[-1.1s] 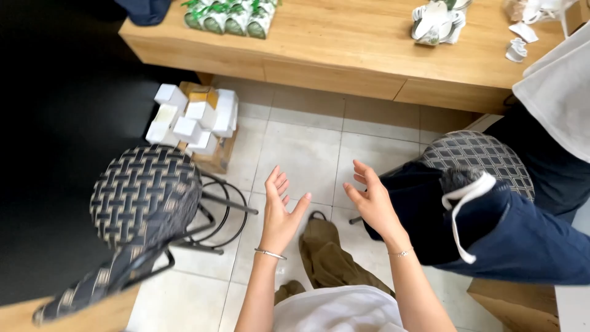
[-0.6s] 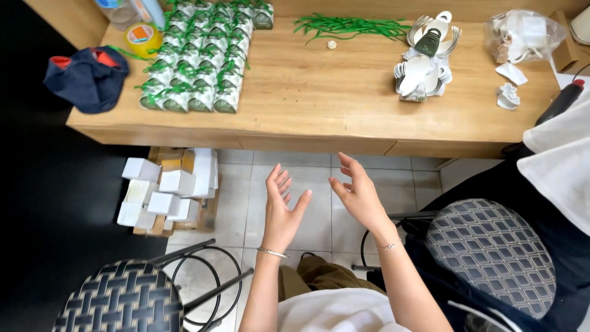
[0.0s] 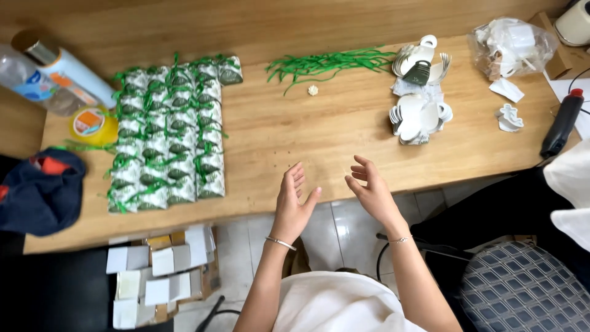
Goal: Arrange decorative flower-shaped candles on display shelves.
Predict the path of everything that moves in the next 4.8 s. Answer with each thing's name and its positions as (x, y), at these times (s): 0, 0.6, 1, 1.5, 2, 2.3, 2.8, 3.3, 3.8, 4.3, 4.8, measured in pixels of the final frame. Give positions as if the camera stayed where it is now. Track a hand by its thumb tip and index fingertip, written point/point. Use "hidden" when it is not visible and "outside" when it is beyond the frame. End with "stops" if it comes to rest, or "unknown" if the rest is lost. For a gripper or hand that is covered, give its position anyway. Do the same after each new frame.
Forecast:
small cream flower-shaped candle: (313, 90) (313, 90) (313, 90) (310, 100) (314, 105) (308, 94) (297, 99) (256, 198) outside outside outside
left hand: (320, 190)/(300, 164) (308, 129)/(297, 113) (302, 121)/(292, 111) (306, 119)/(298, 111) (313, 119)/(306, 110) (304, 116)/(292, 106) (289, 114)/(286, 104) (251, 207)/(243, 190) outside outside outside
right hand: (347, 178)/(356, 156) (328, 116)/(335, 104) (312, 100)/(317, 82) (315, 108)/(313, 97) (315, 116)/(317, 104) (303, 102)/(306, 86) (302, 110)/(296, 93) (261, 192)/(249, 187) outside outside outside

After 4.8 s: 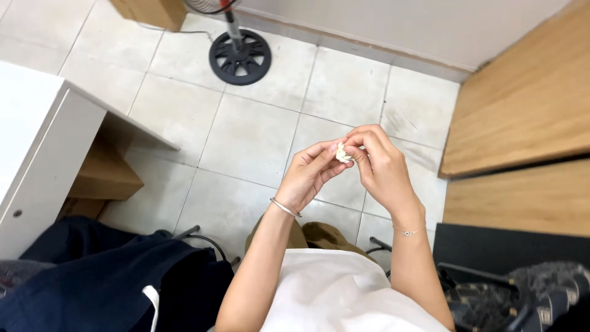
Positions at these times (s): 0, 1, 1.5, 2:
small cream flower-shaped candle: (343, 153) outside outside outside
left hand: (330, 147)/(346, 141) outside outside outside
right hand: (347, 146)/(350, 145) outside outside outside

